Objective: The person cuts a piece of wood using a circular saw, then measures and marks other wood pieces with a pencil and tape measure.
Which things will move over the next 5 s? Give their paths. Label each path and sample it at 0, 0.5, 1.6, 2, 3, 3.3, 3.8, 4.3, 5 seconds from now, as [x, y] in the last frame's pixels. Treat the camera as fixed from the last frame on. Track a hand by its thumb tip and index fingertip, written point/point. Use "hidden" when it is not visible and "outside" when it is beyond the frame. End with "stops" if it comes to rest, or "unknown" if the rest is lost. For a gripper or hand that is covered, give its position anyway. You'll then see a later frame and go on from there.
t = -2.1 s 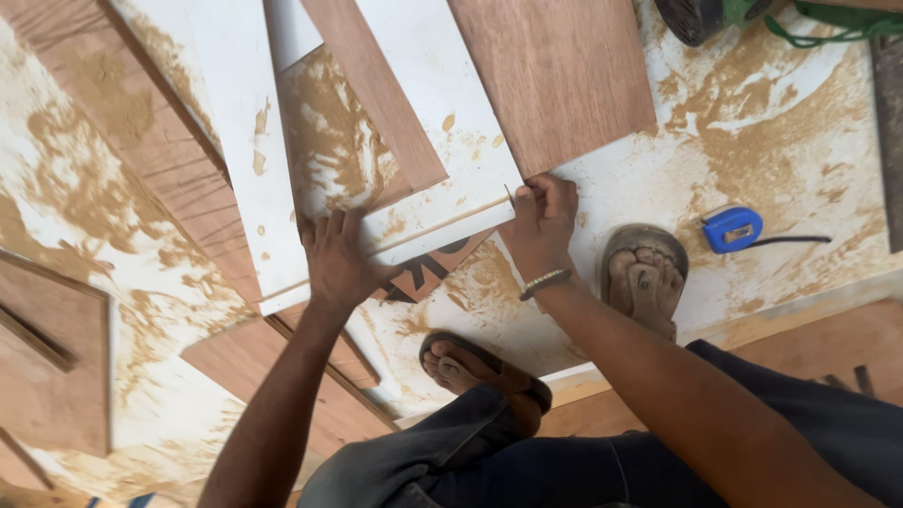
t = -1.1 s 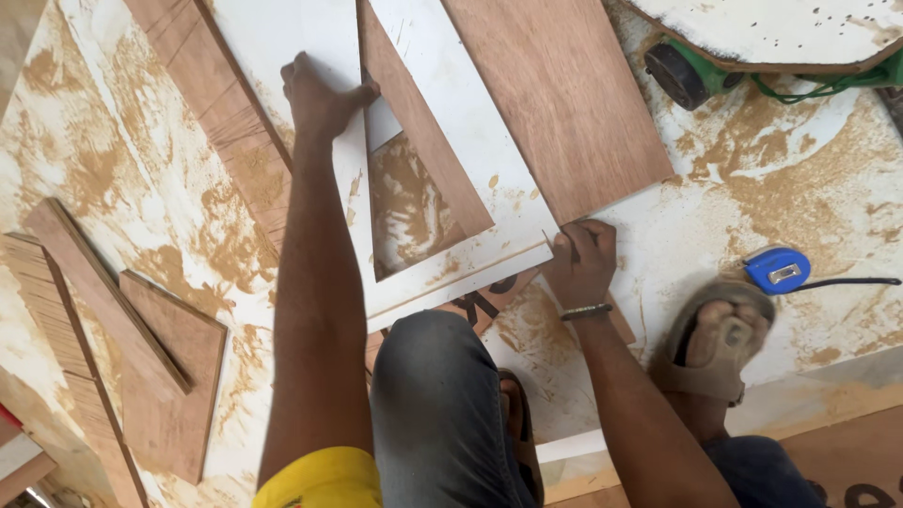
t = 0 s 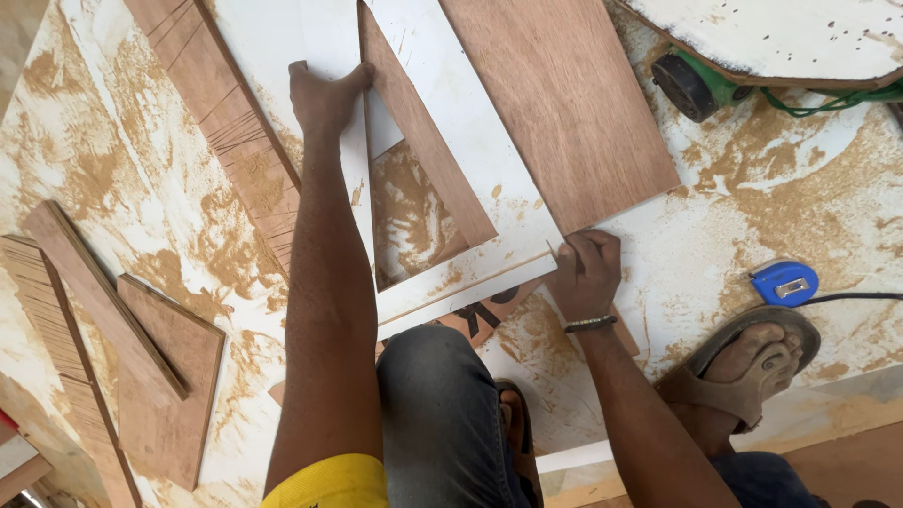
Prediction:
white triangular set square: [466, 113] [456, 135] [444, 134] [452, 131] [448, 128] [448, 123] [452, 112] [450, 109] [446, 107]
left hand: [370, 69]/[309, 67] [345, 80]/[278, 74] [365, 101]/[291, 90] [503, 289]/[474, 227] [501, 284]/[473, 225] [502, 283]/[473, 223] [408, 163]/[350, 139] [360, 130]/[284, 102] [353, 131]/[278, 103]
right hand: [566, 246]/[569, 238] [560, 240]/[564, 234] [560, 228]/[562, 225] [561, 226]/[564, 223] [560, 220]/[564, 217] [561, 219]/[564, 216] [564, 226]/[565, 220] [559, 222]/[562, 215] [554, 218]/[560, 211]

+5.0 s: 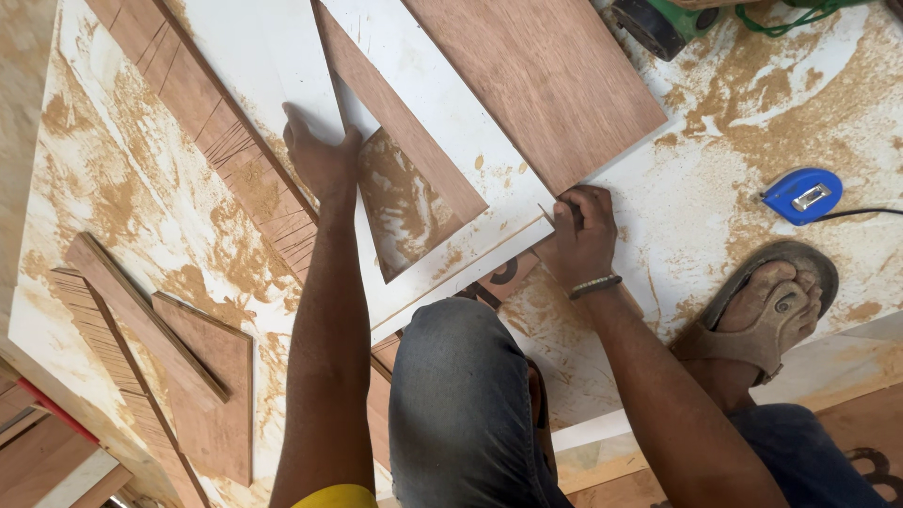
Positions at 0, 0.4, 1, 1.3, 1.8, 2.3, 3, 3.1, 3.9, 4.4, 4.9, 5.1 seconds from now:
white triangular set square: [444, 102] [443, 105] [447, 108] [449, 110] [450, 115] [453, 116] [466, 102] [466, 112] [469, 117] [478, 122] stops
green circular saw: [677, 21] [677, 21] [677, 21] [677, 21] [677, 21] [677, 21] outside outside outside [643, 118] [622, 105] [615, 119]
left hand: [356, 131]/[282, 106] [355, 132]/[281, 110] [358, 131]/[285, 109] [359, 133]/[287, 111] [364, 133]/[293, 114] [388, 15]/[335, 10] [408, 16]/[381, 2] [415, 31]/[390, 17] [421, 44]/[397, 28] stops
right hand: [556, 207]/[562, 200] [555, 209]/[560, 203] [558, 211]/[562, 206] [558, 212]/[562, 206] [559, 212]/[563, 207] [554, 202]/[557, 196] [886, 81]/[827, 92] [856, 44]/[802, 59] [800, 96]/[793, 33] [702, 277]/[718, 269] [723, 242]/[688, 279] [707, 255]/[676, 287]

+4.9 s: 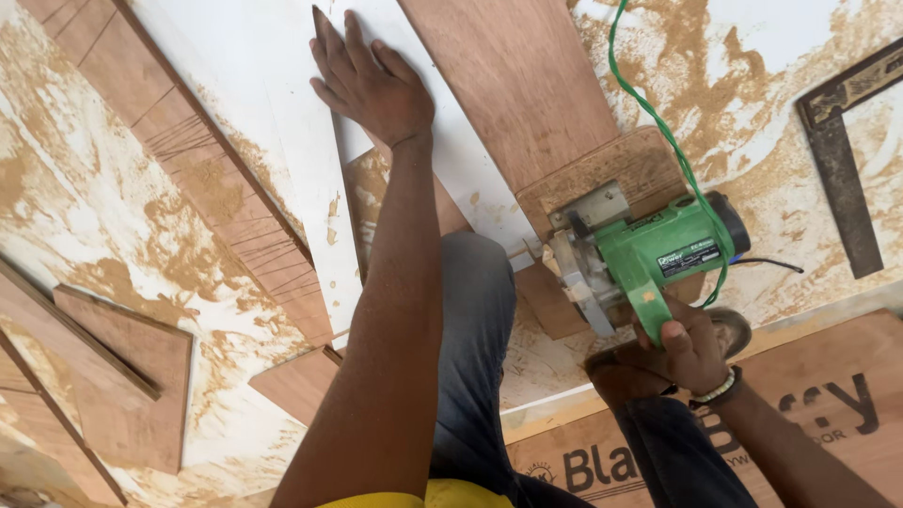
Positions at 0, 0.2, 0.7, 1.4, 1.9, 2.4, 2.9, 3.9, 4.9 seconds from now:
green circular saw: [635, 247] [630, 255] [619, 247] [614, 230] [607, 207] [600, 179] [588, 152] [553, 68] outside
left hand: [377, 45]/[347, 17] [379, 48]/[352, 17] [385, 52]/[361, 20] [391, 54]/[368, 20] [401, 62]/[379, 27] [403, 61]/[380, 23] [405, 67]/[384, 27] [404, 60]/[380, 19] [406, 52]/[386, 13]
right hand: [679, 327]/[638, 326] [667, 336]/[629, 331] [658, 332]/[619, 321] [657, 312]/[616, 303] [648, 288]/[609, 284] [640, 256]/[601, 258] [625, 224]/[590, 235] [589, 126]/[557, 156] outside/[512, 48]

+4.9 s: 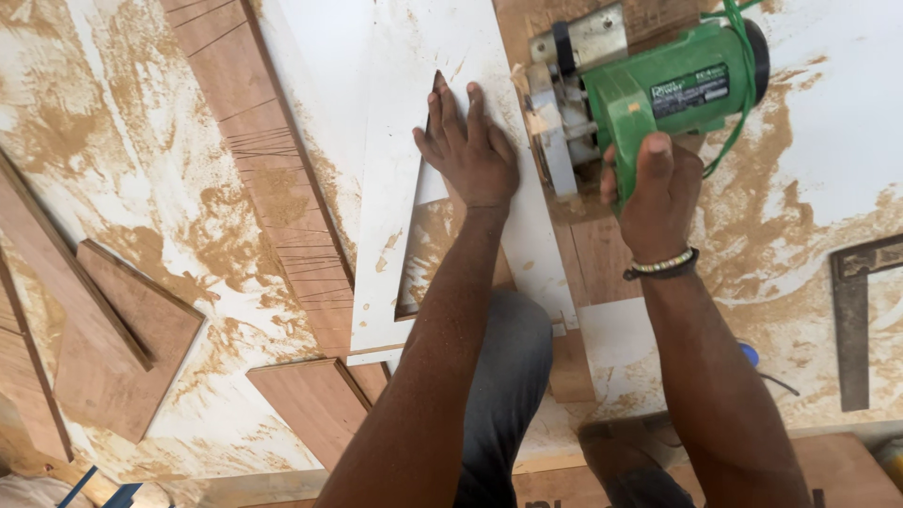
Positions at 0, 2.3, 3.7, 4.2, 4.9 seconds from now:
white triangular set square: [528, 205] [524, 194] [538, 191] [526, 190] [497, 224]
green circular saw: [635, 92] hidden [821, 145] stops
left hand: [486, 122]/[474, 86] [484, 105]/[468, 65] [484, 80]/[467, 42] [479, 75]/[451, 46] [515, 149]/[437, 107]

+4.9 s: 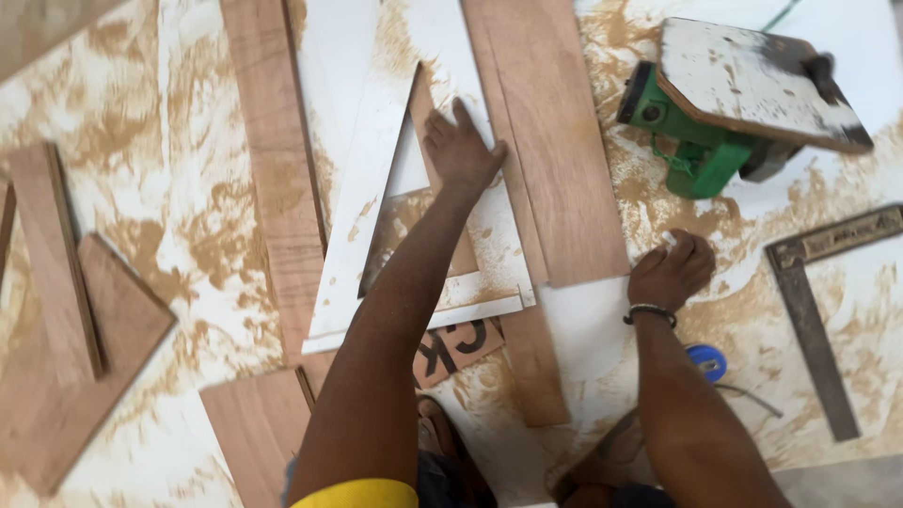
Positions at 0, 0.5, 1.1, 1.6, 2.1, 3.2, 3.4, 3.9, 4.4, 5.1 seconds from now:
white triangular set square: [483, 190] [341, 236] [340, 214] stops
narrow plywood plank with white laminate face: [505, 127] [505, 127] [461, 114] [550, 80] [509, 119] [544, 142] [507, 155] [373, 269] [350, 311] [347, 301]
left hand: [503, 145]/[449, 99] [349, 202]/[316, 181] [460, 213]/[445, 222] [505, 186]/[487, 197] [445, 138]/[459, 159] [527, 219]/[511, 203] [487, 213]/[471, 207] [339, 351]/[328, 338] [343, 337]/[337, 321] [349, 334]/[360, 326]
right hand: [659, 251]/[674, 232] [627, 233]/[649, 217] [450, 287]/[480, 242] [562, 205]/[592, 211] [522, 239]/[528, 255] [595, 338]/[600, 311] [591, 339]/[594, 309] [622, 314]/[625, 294] [634, 294]/[645, 269] [511, 334]/[518, 322]

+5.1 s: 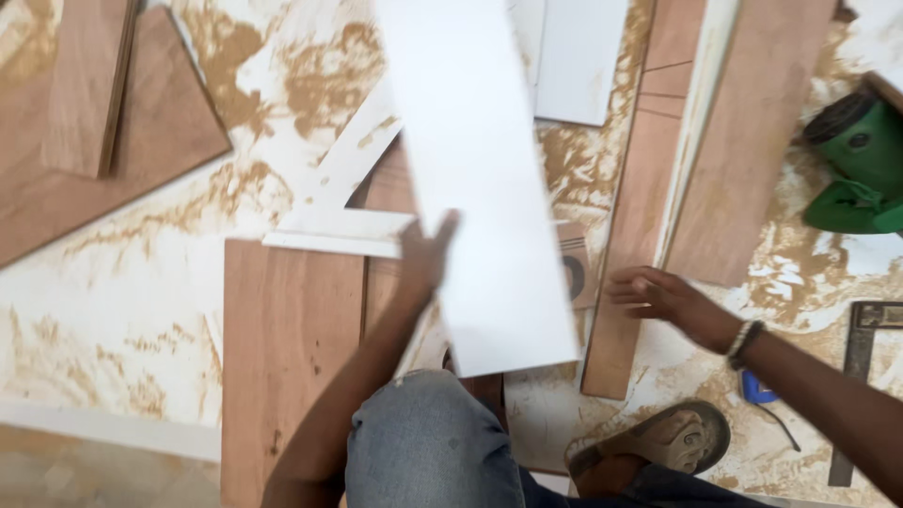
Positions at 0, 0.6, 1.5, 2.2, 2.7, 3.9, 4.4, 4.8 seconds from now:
white triangular set square: [346, 198] [475, 82] [461, 87] [439, 89] stops
long plywood board with white laminate face: [748, 141] [748, 141] [748, 141] [678, 59] [699, 75] [306, 114] [167, 118] hidden
narrow plywood plank with white laminate face: [477, 176] [631, 104] outside stops
wide plywood panel with dark knots: [286, 353] [286, 353] [286, 353] [286, 353] [286, 353] [286, 353] [286, 353] [267, 325]
left hand: [456, 215]/[451, 217] [470, 203]/[431, 157] [445, 199]/[428, 195] [613, 217]/[580, 180] [699, 233]/[647, 232] [368, 201]/[367, 193] [326, 231]/[284, 227] [338, 354]/[299, 325]
right hand: [633, 282]/[611, 282] [652, 182]/[646, 215] [582, 146]/[592, 99] [639, 197]/[645, 200] [669, 231]/[669, 250] [602, 247]/[597, 244] [610, 257]/[606, 247] [608, 252]/[609, 242]

